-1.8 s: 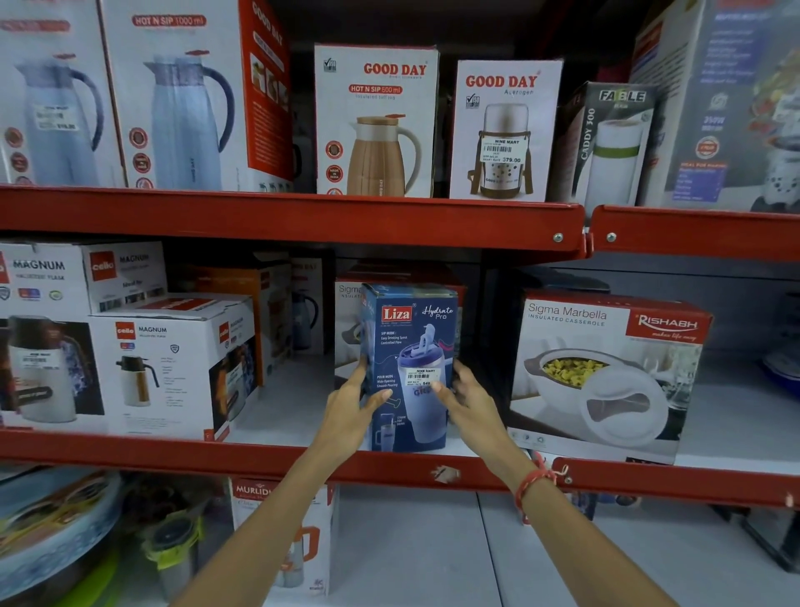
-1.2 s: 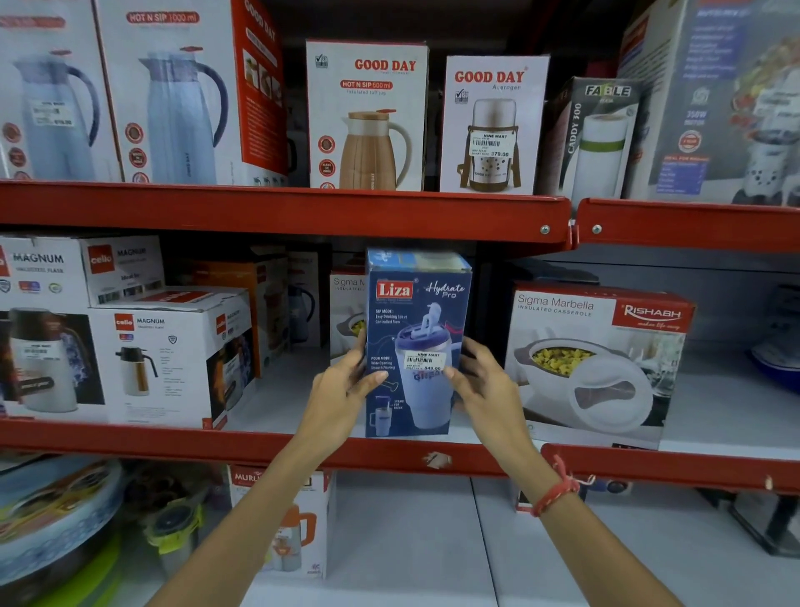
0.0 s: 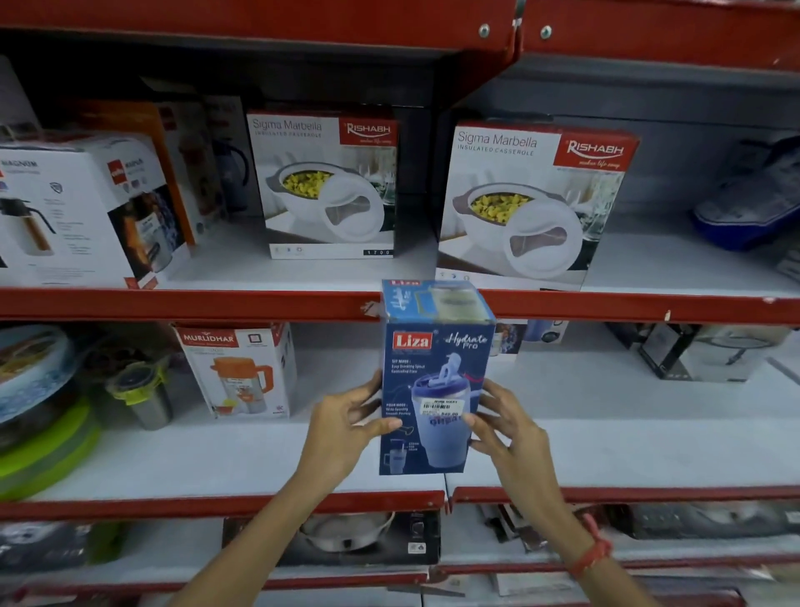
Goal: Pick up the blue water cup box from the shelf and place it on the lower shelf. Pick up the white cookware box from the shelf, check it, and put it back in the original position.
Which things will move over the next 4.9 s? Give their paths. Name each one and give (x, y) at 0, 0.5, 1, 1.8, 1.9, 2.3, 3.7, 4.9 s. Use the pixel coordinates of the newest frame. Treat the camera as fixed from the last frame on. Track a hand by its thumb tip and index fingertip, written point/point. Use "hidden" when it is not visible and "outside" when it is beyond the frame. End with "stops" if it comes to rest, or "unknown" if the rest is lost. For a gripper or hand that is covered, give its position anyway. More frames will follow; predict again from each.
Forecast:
blue Liza water cup box: (432, 382) (430, 412) (426, 422) (426, 408) stops
white Rishabh casserole box: (531, 207) (531, 207) (531, 207) (531, 207) (531, 207) (529, 209) (428, 238) (331, 208)
left hand: (396, 426)/(385, 377) (404, 445)/(391, 418) (403, 453)/(393, 432) (449, 266)/(434, 238) (460, 246)/(435, 215) (474, 239)/(447, 211) (296, 320)/(285, 273) (265, 244)/(243, 221)
right hand: (468, 415)/(474, 380) (457, 447)/(463, 426) (452, 451)/(458, 430) (555, 264)/(573, 235) (565, 253)/(596, 224) (552, 231)/(602, 205) (534, 312)/(584, 231) (398, 242)/(418, 216)

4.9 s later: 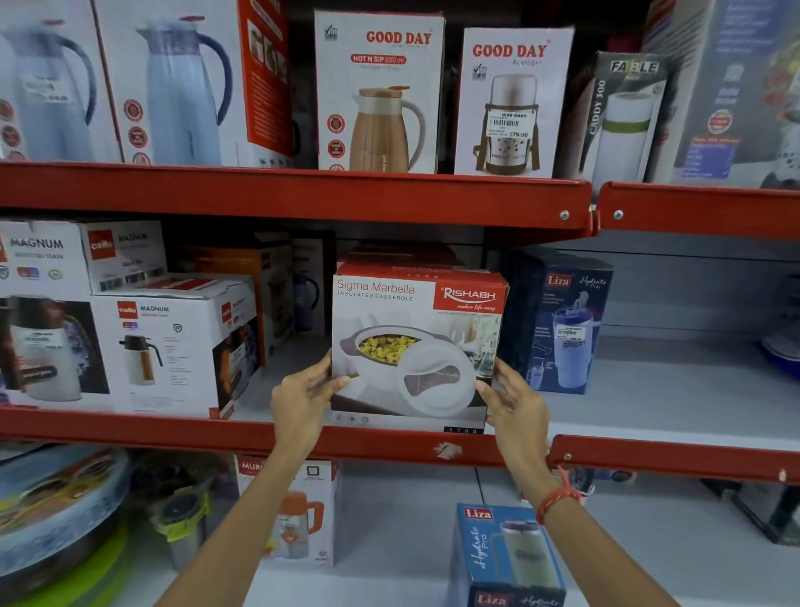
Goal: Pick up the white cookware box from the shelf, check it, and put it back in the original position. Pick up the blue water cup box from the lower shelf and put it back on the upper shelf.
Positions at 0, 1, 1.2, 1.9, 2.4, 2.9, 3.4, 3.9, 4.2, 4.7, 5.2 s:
blue Liza water cup box: (505, 563) (505, 563) (505, 563) (509, 603) (515, 587) (556, 553) (598, 491) (613, 431) (628, 360) (608, 350) (601, 355)
left hand: (349, 382)/(327, 357) (338, 385)/(321, 358) (333, 377)/(316, 360) outside/(444, 580) outside/(467, 573) (510, 559)/(492, 504) (537, 480)/(528, 432) (564, 430)/(553, 385) (592, 374)/(567, 322) (586, 368)/(561, 326) (584, 369)/(554, 327)
right hand: (477, 384)/(495, 357) (472, 386)/(485, 357) (487, 390)/(499, 365) outside/(559, 556) outside/(549, 574) (605, 575)/(603, 506) (674, 506)/(662, 438) (685, 450)/(679, 396) (686, 364)/(687, 328) (650, 357)/(656, 331) (641, 358)/(649, 334)

